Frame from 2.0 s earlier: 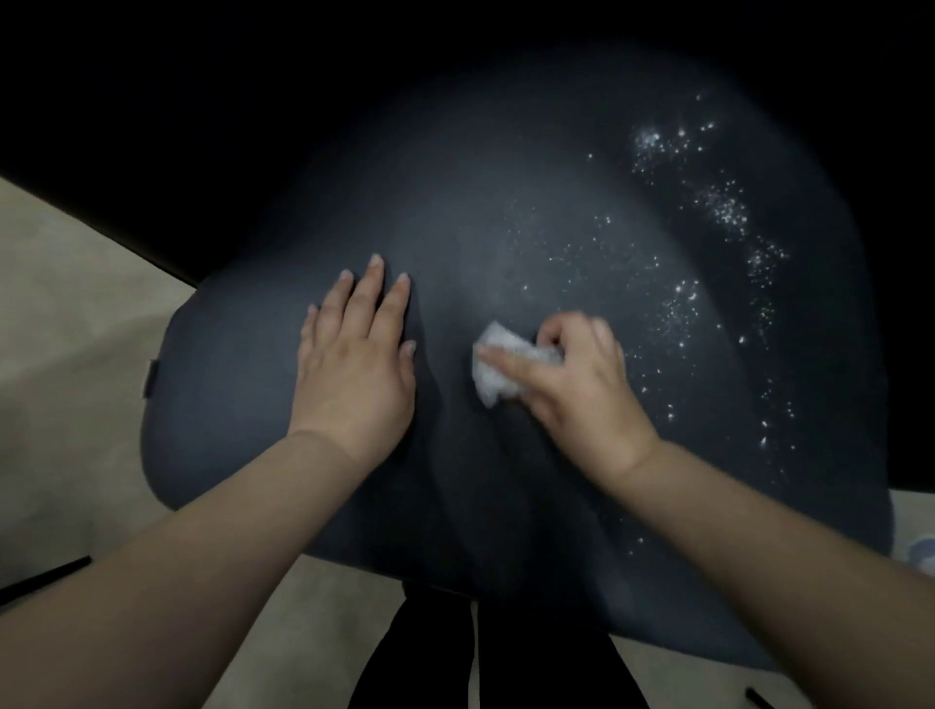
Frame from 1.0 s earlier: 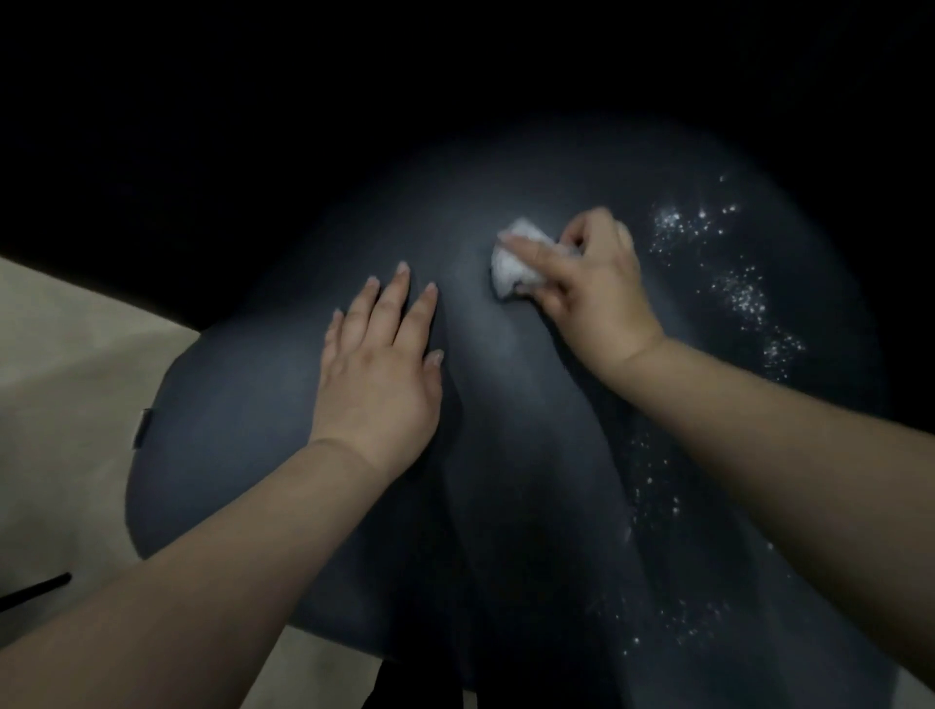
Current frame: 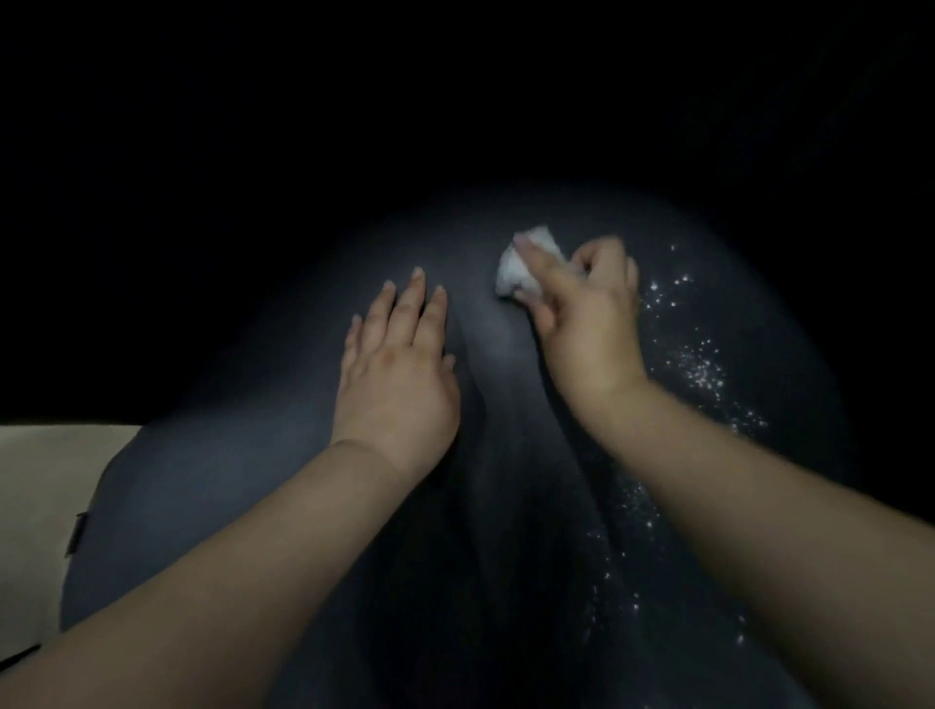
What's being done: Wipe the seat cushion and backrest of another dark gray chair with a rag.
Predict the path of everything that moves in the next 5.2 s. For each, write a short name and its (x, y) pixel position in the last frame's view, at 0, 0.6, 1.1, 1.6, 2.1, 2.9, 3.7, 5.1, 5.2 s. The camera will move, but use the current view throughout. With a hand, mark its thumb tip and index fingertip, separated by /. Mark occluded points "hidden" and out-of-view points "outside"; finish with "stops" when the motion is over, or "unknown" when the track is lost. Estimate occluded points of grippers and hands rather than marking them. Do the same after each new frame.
light gray rag: (529, 263) (575, 391) (699, 231) (637, 234) (653, 276) (692, 214) (600, 389) (749, 404) (726, 452)
left hand: (445, 348)/(431, 274) (494, 318)/(482, 249) (498, 321)/(491, 258) (496, 326)/(491, 261) (493, 330)/(490, 264) (495, 329)/(489, 264) (482, 375)/(491, 317) (610, 389)/(610, 336) (613, 390)/(609, 337)
right hand: (526, 295)/(517, 240) (576, 425)/(552, 370) (695, 242)/(714, 193) (631, 258)/(629, 215) (647, 296)/(646, 258) (695, 224)/(704, 180) (606, 416)/(579, 374) (738, 424)/(740, 381) (713, 476)/(719, 428)

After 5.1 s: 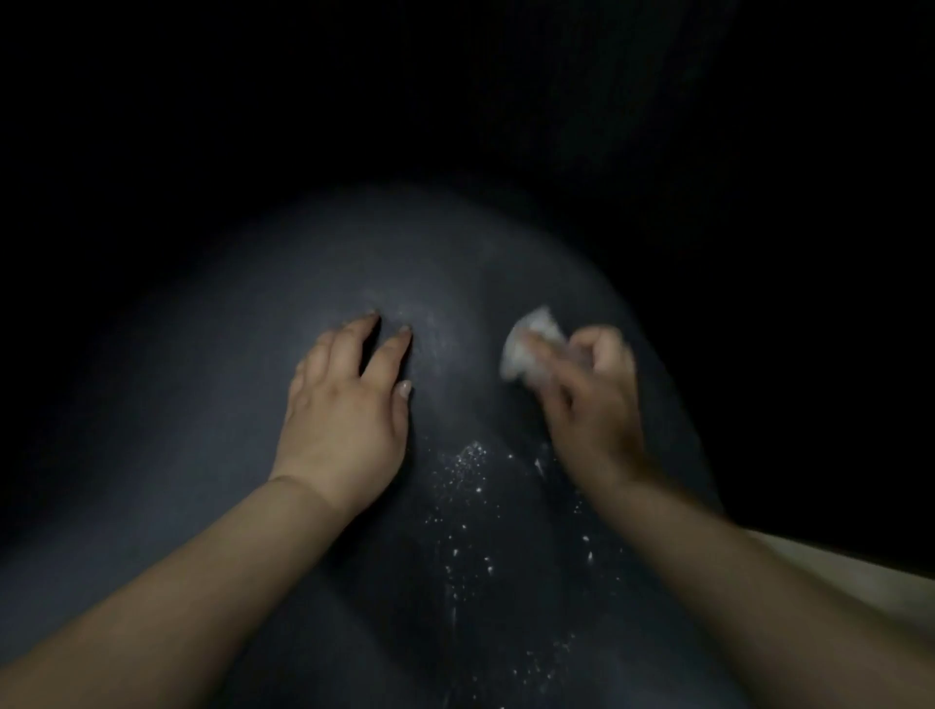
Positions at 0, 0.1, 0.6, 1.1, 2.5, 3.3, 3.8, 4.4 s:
light gray rag: (533, 348) (523, 399) (544, 369) (510, 434) (431, 562) (597, 492) (593, 562) (482, 652)
left hand: (403, 383)/(396, 331) (405, 383)/(395, 333) (400, 385)/(395, 332) (367, 437)/(369, 379) (347, 554)/(346, 482) (405, 521)/(399, 453) (376, 547)/(379, 479) (351, 603)/(364, 533)
right hand: (532, 369)/(519, 331) (523, 424)/(509, 381) (549, 389)/(530, 351) (524, 456)/(491, 419) (436, 583)/(406, 547) (597, 523)/(590, 478) (578, 590)/(590, 542) (468, 674)/(488, 632)

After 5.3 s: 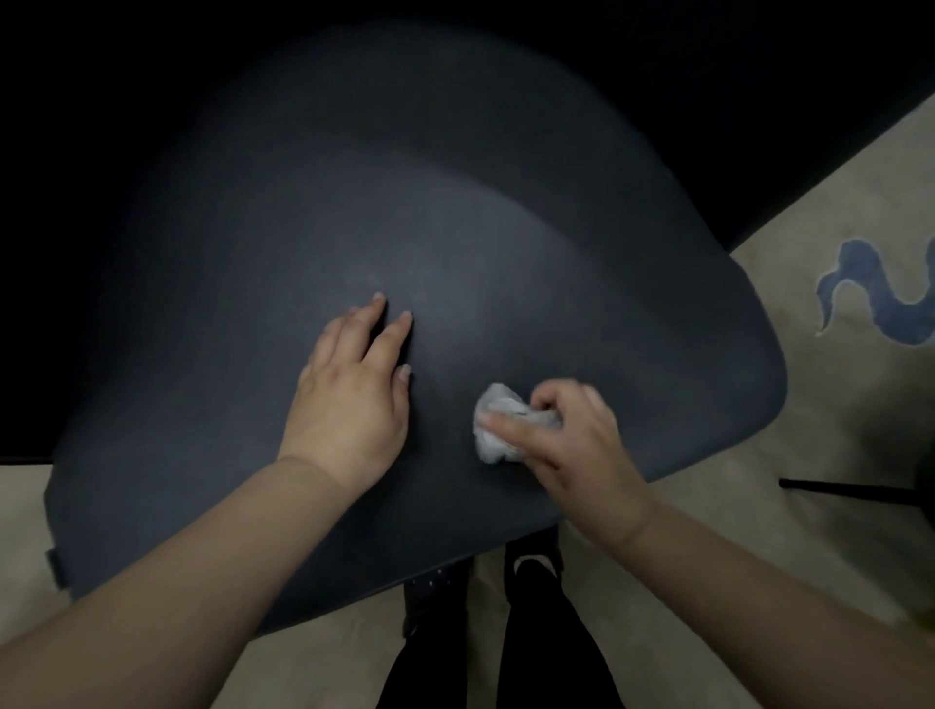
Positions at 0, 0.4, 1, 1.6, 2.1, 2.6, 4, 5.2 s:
light gray rag: (505, 424) (503, 451) (565, 238) (622, 200) (625, 194) (616, 110) (484, 24) outside
left hand: (400, 367)/(398, 314) (404, 368)/(399, 315) (438, 270)/(430, 226) (450, 200)/(436, 154) (462, 199)/(438, 150) (465, 196)/(441, 146) (407, 198)/(366, 135) unknown
right hand: (516, 437)/(483, 410) (508, 458)/(484, 435) (562, 271)/(558, 214) (622, 242)/(618, 186) (624, 224)/(618, 180) (612, 126)/(617, 89) (496, 23)/(491, 8) outside

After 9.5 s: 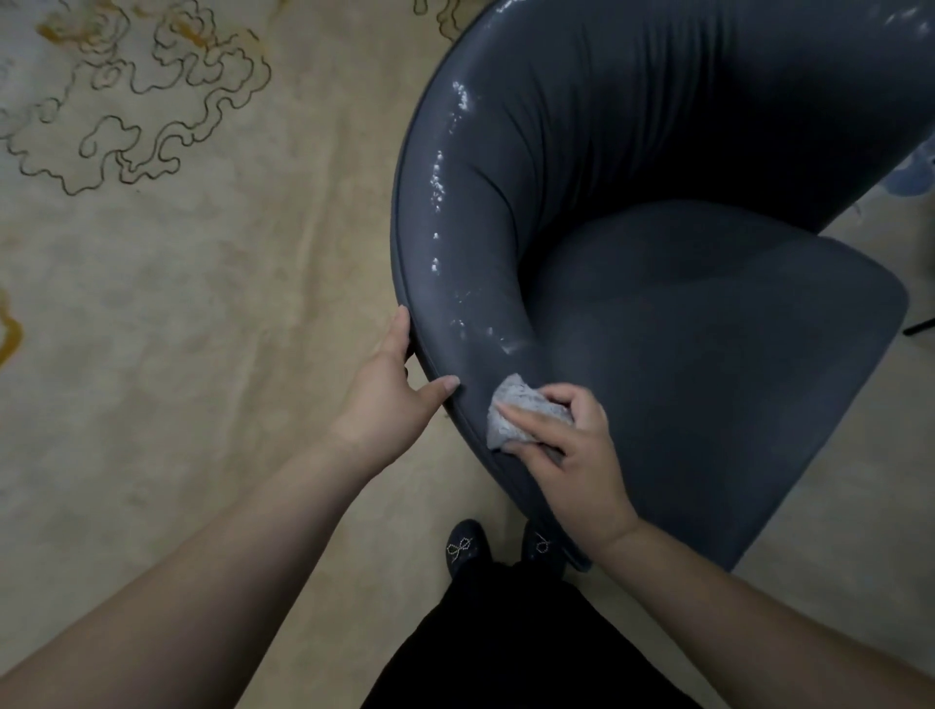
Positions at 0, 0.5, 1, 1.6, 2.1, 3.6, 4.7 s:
light gray rag: (520, 412) (525, 362) (489, 326) (458, 302) (447, 276) (454, 121) (499, 17)
left hand: (456, 375)/(409, 296) (465, 381)/(409, 290) (465, 384)/(401, 293) (448, 380)/(397, 264) (410, 289)/(379, 192) (416, 209)/(415, 110) (432, 125)/(469, 42)
right hand: (507, 443)/(499, 402) (509, 381)/(506, 345) (480, 351)/(472, 313) (456, 330)/(437, 295) (445, 306)/(426, 262) (434, 140)/(438, 106) (481, 37)/(488, 4)

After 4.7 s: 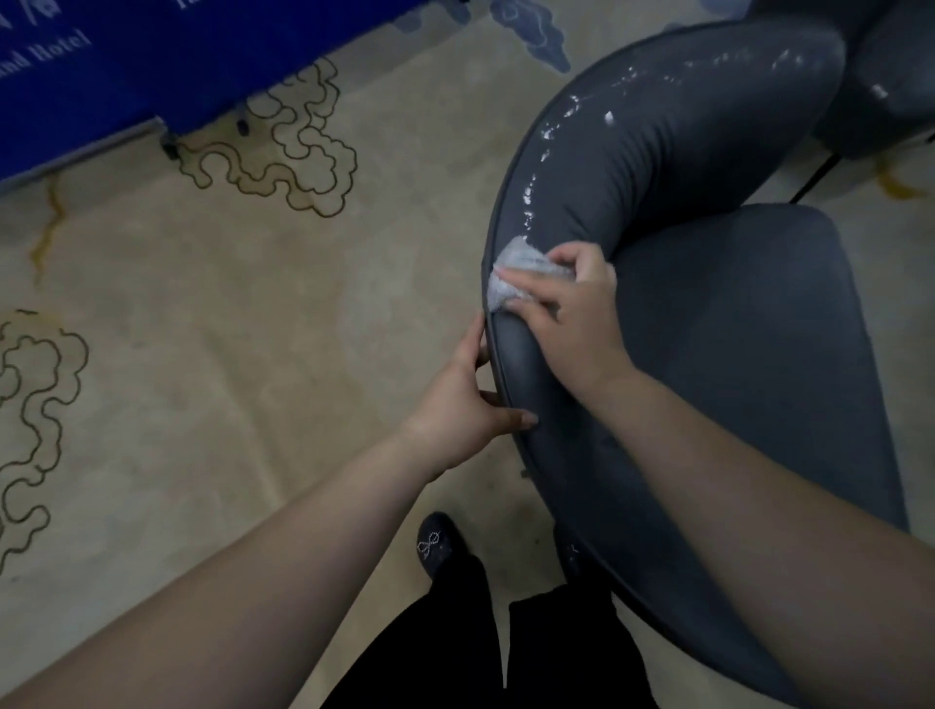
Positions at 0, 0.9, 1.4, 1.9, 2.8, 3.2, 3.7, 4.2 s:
light gray rag: (523, 275) (532, 191) (520, 205) (514, 200) (563, 123) (567, 125) (580, 90) (585, 74)
left hand: (530, 420)/(490, 305) (521, 332)/(492, 230) (523, 290)/(503, 212) (525, 279)/(517, 201) (524, 219)/(540, 130) (536, 207)/(551, 114) (551, 195)/(561, 102) (546, 201)/(564, 109)
right hand: (512, 301)/(502, 268) (522, 212)/(512, 188) (511, 224)/(498, 210) (511, 218)/(491, 204) (551, 138)/(542, 114) (551, 143)/(547, 116) (568, 97)/(562, 94) (569, 79)/(561, 75)

